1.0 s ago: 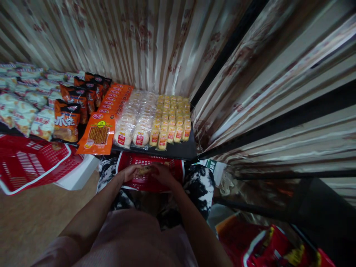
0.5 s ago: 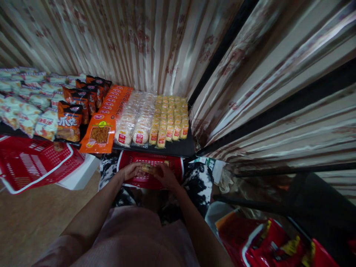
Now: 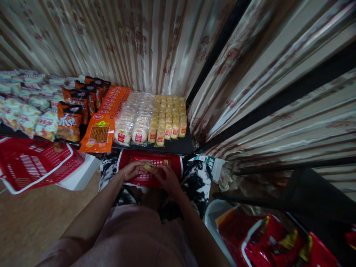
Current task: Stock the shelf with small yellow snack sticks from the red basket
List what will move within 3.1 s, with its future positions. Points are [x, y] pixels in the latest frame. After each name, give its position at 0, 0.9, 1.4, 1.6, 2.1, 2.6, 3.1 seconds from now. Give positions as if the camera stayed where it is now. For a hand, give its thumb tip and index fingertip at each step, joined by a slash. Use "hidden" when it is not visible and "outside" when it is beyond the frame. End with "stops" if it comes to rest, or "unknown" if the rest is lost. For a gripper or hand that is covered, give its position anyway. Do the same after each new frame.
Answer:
small yellow snack stick with red label: [151, 169] [160, 172] [165, 161] [170, 157] [173, 146] [171, 137] [169, 137]
left hand: [145, 165]/[149, 163] [154, 176]/[157, 177] [164, 171]/[166, 168] [167, 166]/[169, 162] [166, 156]/[168, 148] [161, 153]/[165, 144] [160, 152]/[165, 144]
right hand: [157, 175]/[156, 168] [166, 162]/[167, 170] [168, 163]/[171, 158] [166, 163]/[171, 159] [169, 149]/[174, 147] [168, 142]/[173, 139] [169, 144]/[173, 138]

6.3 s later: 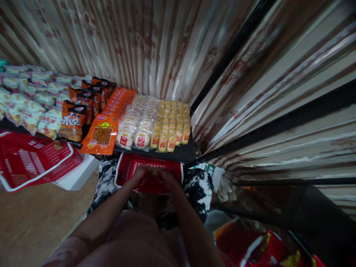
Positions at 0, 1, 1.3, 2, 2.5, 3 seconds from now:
small yellow snack stick with red label: [155, 170] [159, 170] [159, 169] [166, 170] [176, 165] [182, 153]
right hand: [156, 168]/[155, 171] [167, 166]/[164, 169] [167, 165]/[162, 168] [168, 169]/[168, 173] [173, 171]/[178, 167] [180, 158]/[185, 154]

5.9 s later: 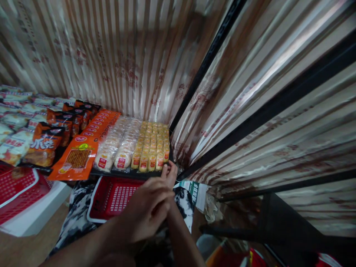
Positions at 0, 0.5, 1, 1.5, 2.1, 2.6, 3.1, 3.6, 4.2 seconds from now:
left hand: [163, 195]/[170, 187] [156, 170]/[157, 157] [156, 168]/[157, 155] [157, 143]/[156, 135] [156, 139]/[156, 133] [155, 136]/[153, 130] [156, 133]/[155, 128] [164, 173]/[166, 160] [157, 178]/[162, 168]
right hand: [167, 165]/[169, 161] [170, 151]/[173, 148] [170, 150]/[171, 147] [161, 137]/[163, 133] [158, 134]/[161, 129] [157, 133]/[159, 127] [158, 130]/[160, 125] [173, 151]/[175, 148] [170, 153]/[172, 150]

